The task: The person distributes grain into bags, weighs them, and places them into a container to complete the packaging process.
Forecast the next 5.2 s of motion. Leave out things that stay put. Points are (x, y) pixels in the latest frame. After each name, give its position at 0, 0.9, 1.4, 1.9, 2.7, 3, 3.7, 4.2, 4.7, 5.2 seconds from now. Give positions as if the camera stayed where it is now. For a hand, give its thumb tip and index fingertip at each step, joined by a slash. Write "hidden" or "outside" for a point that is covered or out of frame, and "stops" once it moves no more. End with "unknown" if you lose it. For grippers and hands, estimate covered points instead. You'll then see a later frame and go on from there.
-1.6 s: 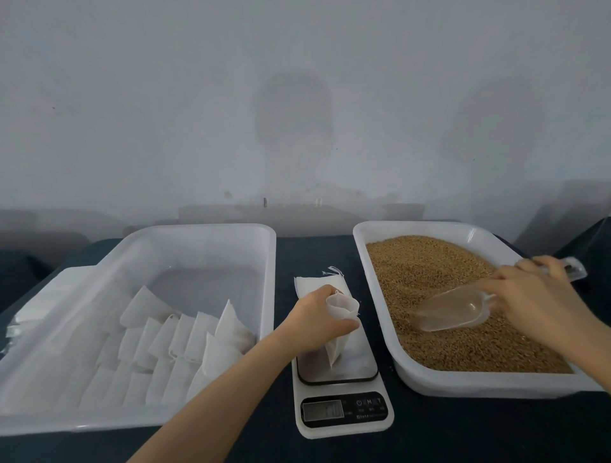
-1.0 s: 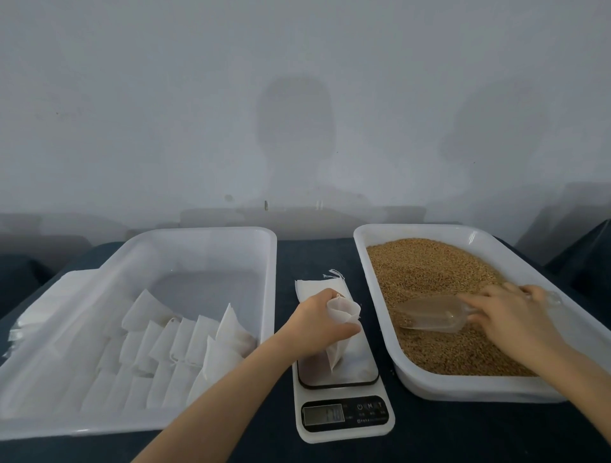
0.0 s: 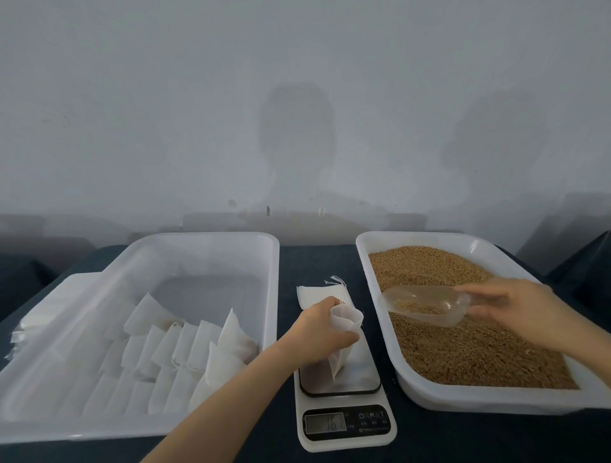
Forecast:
clear plastic scoop: (447, 305) (391, 286) (372, 287) (373, 288) (378, 284) (436, 263) (462, 309) stops
left hand: (357, 330)/(347, 307) (367, 327)/(353, 306) (365, 327)/(350, 305) (364, 326)/(351, 304) (365, 325)/(350, 305) (366, 324)/(352, 305) (365, 325)/(353, 308) (359, 342)/(347, 306) (332, 314)/(332, 311) (324, 319)/(323, 319)
right hand: (462, 315)/(449, 289) (403, 273)/(381, 257) (423, 256)/(388, 258) (420, 255)/(388, 253) (428, 265)/(397, 256) (448, 273)/(447, 260) (379, 315)/(369, 298) (345, 320)/(346, 323) (358, 308)/(350, 298) (357, 318)/(349, 305)

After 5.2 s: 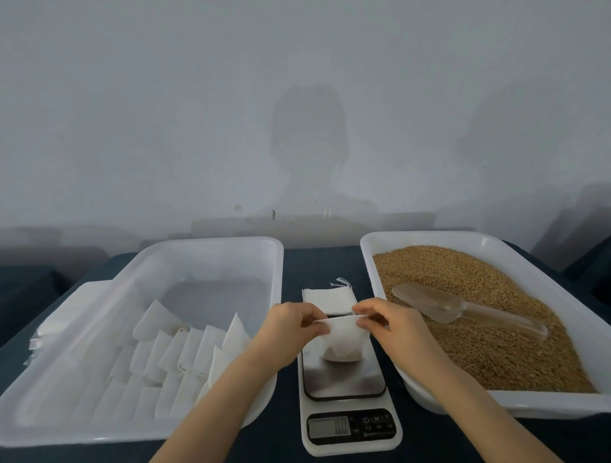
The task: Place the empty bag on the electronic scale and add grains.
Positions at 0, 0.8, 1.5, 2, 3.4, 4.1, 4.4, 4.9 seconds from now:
white drawstring bag: (342, 338) (344, 339) (343, 338) (342, 338) (145, 341) (145, 323) stops
white drawstring bag: (328, 300) (328, 300) (328, 300) (328, 300) (328, 300) (345, 299) stops
left hand: (326, 323)/(326, 322) (326, 319)/(326, 319) (327, 319)/(326, 319) (341, 340)/(336, 317) (160, 321)/(161, 323) (330, 313)/(325, 299) (327, 300)/(324, 296) (342, 312)/(336, 307)
right hand: (359, 321)/(351, 308) (360, 318)/(353, 306) (360, 318)/(353, 307) (359, 320)/(351, 316) (379, 306)/(365, 300) (400, 294)/(390, 288) (396, 297)/(387, 289) (364, 305)/(356, 314)

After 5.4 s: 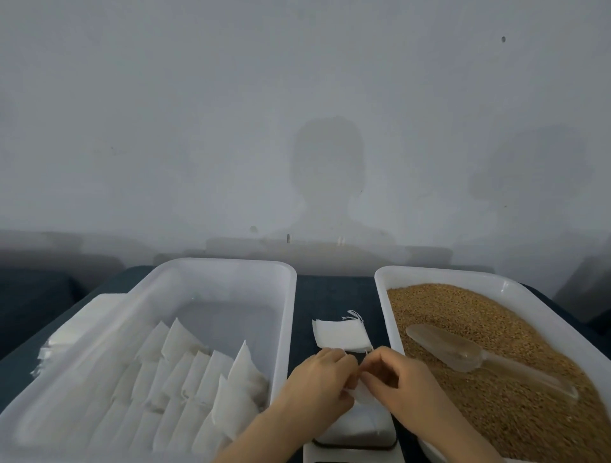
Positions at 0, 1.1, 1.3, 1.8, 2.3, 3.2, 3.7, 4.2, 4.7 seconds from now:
clear plastic scoop: (473, 356) (473, 356) (473, 356) (473, 356) (473, 356) (503, 347) (493, 353) (475, 346) (467, 345)
white drawstring bag: (360, 391) (370, 401) (360, 388) (350, 388) (357, 385) (350, 380) (350, 380) (350, 380) (350, 385)
left hand: (350, 380)/(355, 378) (363, 366)/(365, 381) (357, 361)/(357, 374) (366, 382)/(362, 374) (367, 396)/(365, 354) (363, 386)/(359, 346) (370, 391)/(357, 343) stops
right hand: (358, 378)/(357, 379) (357, 378)/(361, 369) (364, 369)/(359, 371) (365, 383)/(369, 402) (362, 363)/(366, 382) (528, 360)/(524, 344) (498, 361)/(498, 344) (496, 356)/(486, 343) (491, 363)/(475, 340)

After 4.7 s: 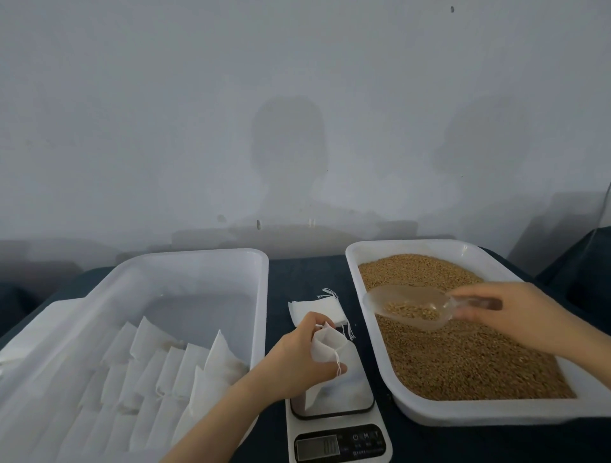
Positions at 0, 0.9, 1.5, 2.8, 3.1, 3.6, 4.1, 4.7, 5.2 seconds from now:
clear plastic scoop: (432, 306) (389, 317) (366, 303) (439, 339) (440, 340) (455, 320) (401, 313) (384, 308) (374, 306)
left hand: (347, 364)/(333, 320) (360, 354)/(345, 321) (360, 350)/(341, 322) (353, 346)/(336, 326) (353, 346)/(336, 325) (354, 347)/(338, 322) (356, 348)/(342, 326) (360, 347)/(344, 322) (358, 347)/(339, 320)
right hand: (453, 320)/(438, 301) (402, 315)/(389, 304) (367, 294)/(380, 275) (447, 334)/(442, 313) (451, 341)/(445, 326) (472, 322)/(464, 308) (422, 310)/(407, 292) (392, 291)/(383, 279) (373, 291)/(372, 277)

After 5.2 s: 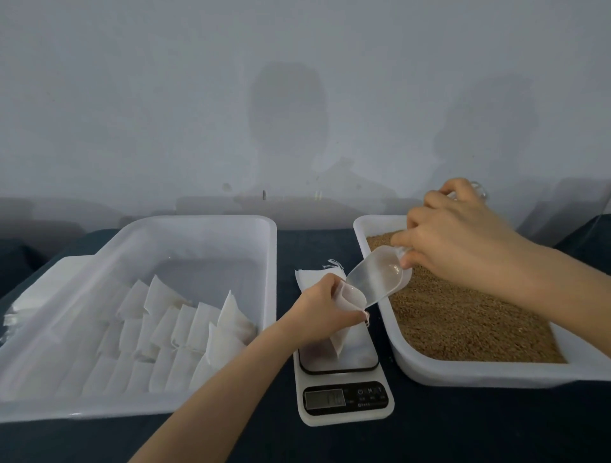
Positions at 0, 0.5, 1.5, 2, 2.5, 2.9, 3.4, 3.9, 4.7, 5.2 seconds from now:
clear plastic scoop: (389, 270) (388, 272) (412, 253) (449, 301) (455, 304) (466, 303) (452, 284) (405, 275) (382, 272) (432, 252)
right hand: (389, 256)/(388, 243) (414, 265)/(415, 254) (433, 254)/(433, 236) (451, 296)/(446, 280) (467, 299)/(464, 284) (484, 297)/(483, 288) (470, 286)/(460, 271) (422, 268)/(413, 253) (417, 263)/(406, 245) (444, 263)/(448, 262)

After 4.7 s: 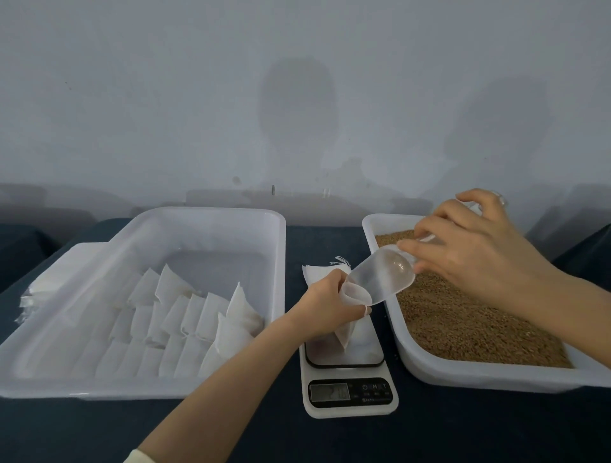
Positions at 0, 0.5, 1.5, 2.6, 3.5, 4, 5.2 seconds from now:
clear plastic scoop: (393, 269) (442, 252) (447, 290) stops
white drawstring bag: (350, 314) (351, 314) (348, 315) (343, 314) (342, 315) (342, 315) (224, 237)
left hand: (371, 304)/(355, 282) (369, 303)/(353, 283) (358, 318)/(350, 289) (329, 293)/(325, 293) (330, 293)/(324, 292) (331, 293)/(324, 293) (213, 229)/(216, 233)
right hand: (427, 262)/(417, 243) (454, 263)/(457, 263) (356, 305)/(358, 304) (362, 296)/(357, 278) (363, 295)/(359, 278) (364, 297)/(358, 280) (377, 284)/(374, 266)

